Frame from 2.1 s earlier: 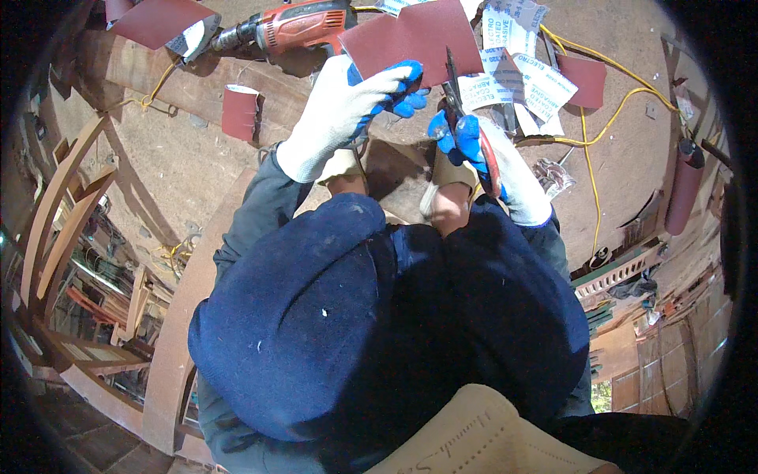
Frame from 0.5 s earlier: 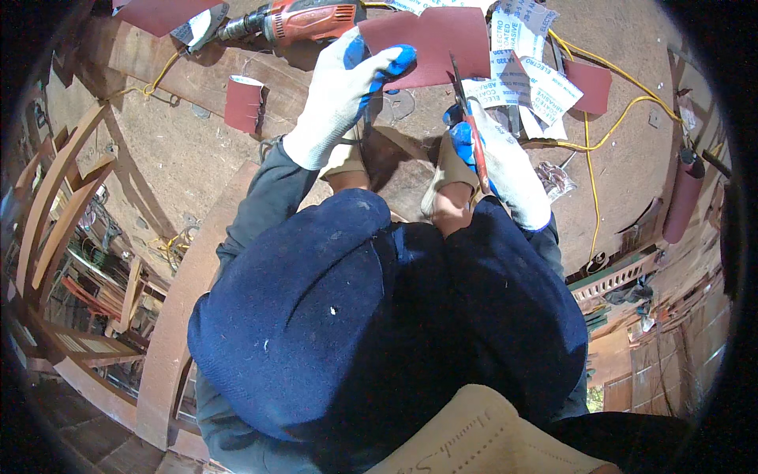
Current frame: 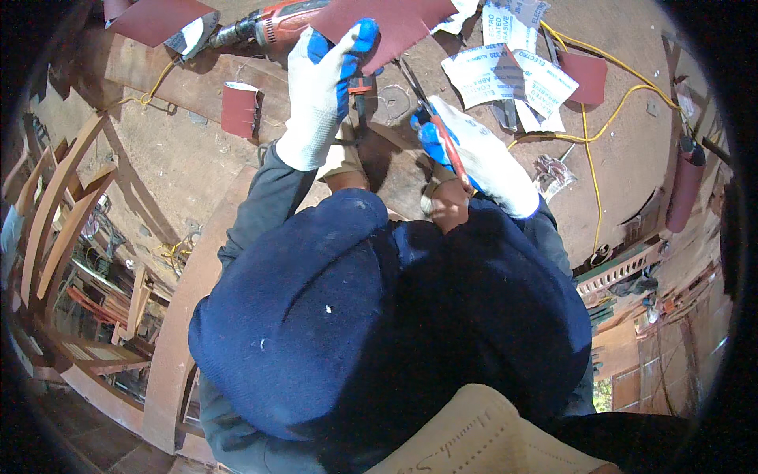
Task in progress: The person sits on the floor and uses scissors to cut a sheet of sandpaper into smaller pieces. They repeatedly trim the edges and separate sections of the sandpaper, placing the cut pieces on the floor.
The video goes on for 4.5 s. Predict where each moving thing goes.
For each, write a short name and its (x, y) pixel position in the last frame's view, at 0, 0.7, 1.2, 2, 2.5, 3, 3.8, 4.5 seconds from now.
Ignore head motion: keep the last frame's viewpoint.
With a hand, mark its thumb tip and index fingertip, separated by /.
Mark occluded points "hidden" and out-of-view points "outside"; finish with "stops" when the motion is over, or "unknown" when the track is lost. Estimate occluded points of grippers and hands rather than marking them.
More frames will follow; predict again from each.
red-handled scissors: (432, 115) (437, 109) (436, 113) (446, 111) (437, 108) (517, 101) (559, 90) (492, 100)
maroon sandpaper sheet: (385, 21) (414, 38) (417, 35) (422, 34) (425, 40) (235, 68) (221, 91) (221, 91)
maroon sandpaper sheet: (484, 75) (484, 75) (484, 75) (484, 75) (484, 75) (484, 75) (449, 69) (423, 76)
left hand: (363, 30)/(364, 28) (382, 50)/(373, 28) (378, 50)/(372, 27) (385, 68)/(388, 56) (386, 77)/(386, 74) (241, 94)/(240, 94) (425, 72)/(435, 70) (414, 77)/(423, 87)
right hand: (443, 151)/(436, 106) (441, 139)/(433, 105) (434, 143)/(426, 113) (452, 135)/(441, 103) (436, 134)/(431, 109) (506, 109)/(517, 90) (514, 105)/(516, 85) (460, 107)/(470, 80)

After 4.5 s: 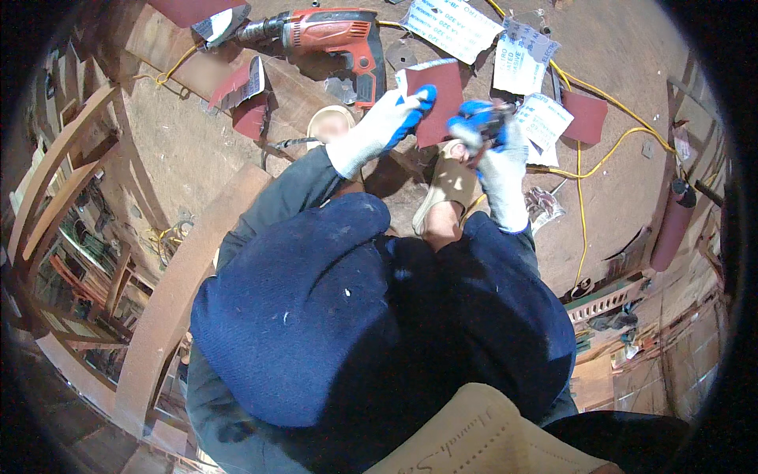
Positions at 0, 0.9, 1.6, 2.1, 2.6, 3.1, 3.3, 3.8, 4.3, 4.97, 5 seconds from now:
red-handled scissors: (493, 126) (504, 110) (502, 103) (506, 98) (522, 94) (496, 101) (499, 98) (508, 94) (495, 96) (512, 80) (516, 79)
maroon sandpaper sheet: (432, 98) (446, 118) (443, 127) (444, 123) (455, 109) (440, 97) (433, 102) (442, 98) (440, 88) (457, 68) (458, 65)
left hand: (429, 99)/(434, 109) (405, 108)/(416, 85) (421, 108)/(423, 89) (404, 98)/(411, 84) (423, 129)/(428, 110) (425, 97)/(425, 99) (426, 98)/(426, 94) (434, 107)/(432, 108) (429, 101)/(425, 94) (441, 98)/(423, 97) (438, 97)/(421, 94)
right hand: (464, 129)/(476, 107) (460, 121)/(474, 113) (457, 123)/(474, 112) (469, 109)/(480, 102) (475, 114)/(487, 100) (465, 121)/(476, 117) (461, 112)/(471, 106) (468, 110)/(481, 104) (452, 111)/(468, 113) (468, 89)/(479, 91) (471, 89)/(483, 89)

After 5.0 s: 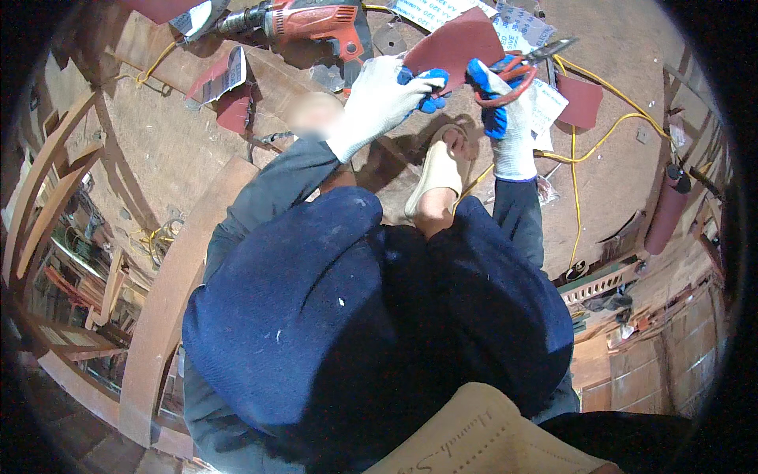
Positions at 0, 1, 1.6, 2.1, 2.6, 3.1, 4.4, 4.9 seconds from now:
red-handled scissors: (520, 66) (456, 88) (462, 92) (458, 93) (452, 102) (475, 123) (467, 135) (479, 124)
maroon sandpaper sheet: (454, 50) (424, 13) (432, 23) (422, 27) (413, 35) (423, 31) (448, 69) (431, 54)
left hand: (436, 86)/(416, 82) (414, 50)/(413, 47) (419, 58)/(421, 69) (410, 64)/(418, 70) (405, 69)/(411, 91) (377, 54)/(383, 54) (409, 76)/(400, 81) (399, 66)/(404, 59)
right hand: (471, 76)/(483, 77) (452, 99)/(436, 90) (450, 112)/(444, 97) (443, 99)/(431, 108) (438, 111)/(428, 119) (482, 147)/(469, 117) (472, 157)/(461, 130) (483, 149)/(469, 124)

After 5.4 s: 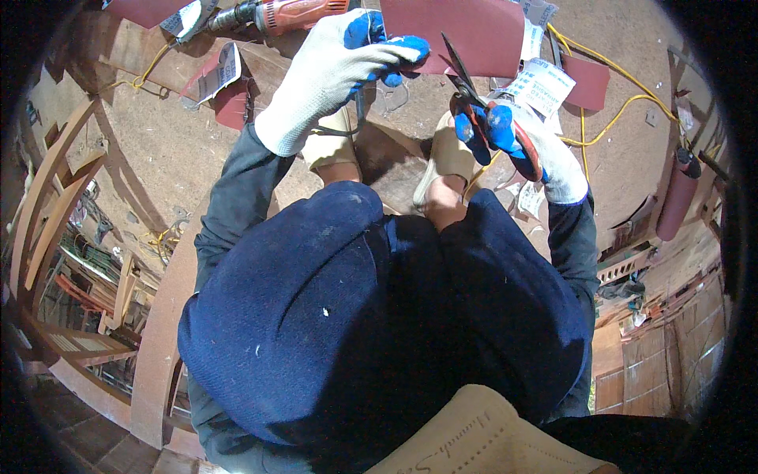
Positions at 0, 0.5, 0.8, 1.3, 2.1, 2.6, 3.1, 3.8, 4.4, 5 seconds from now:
red-handled scissors: (481, 107) (479, 101) (513, 83) (532, 105) (487, 111) (481, 115) (479, 110) (541, 90) (484, 103) (471, 104)
maroon sandpaper sheet: (452, 33) (446, 27) (405, 5) (430, 14) (454, 33) (451, 35) (450, 37) (452, 11) (437, 30) (429, 28)
left hand: (369, 53)/(369, 46) (366, 44)/(371, 45) (354, 22)/(359, 8) (352, 28)/(358, 36) (407, 54)/(388, 53) (404, 57)/(391, 54) (400, 62)/(398, 60) (407, 54)/(410, 24) (362, 16)/outside (398, 57)/(402, 39)
right hand: (497, 136)/(480, 106) (488, 126)/(477, 96) (504, 102)/(525, 78) (519, 120)/(546, 80) (498, 135)/(475, 105) (482, 111)/(456, 109) (470, 126)/(456, 102) (526, 79)/(503, 63) (469, 108)/(465, 93) (465, 108)/(452, 100)

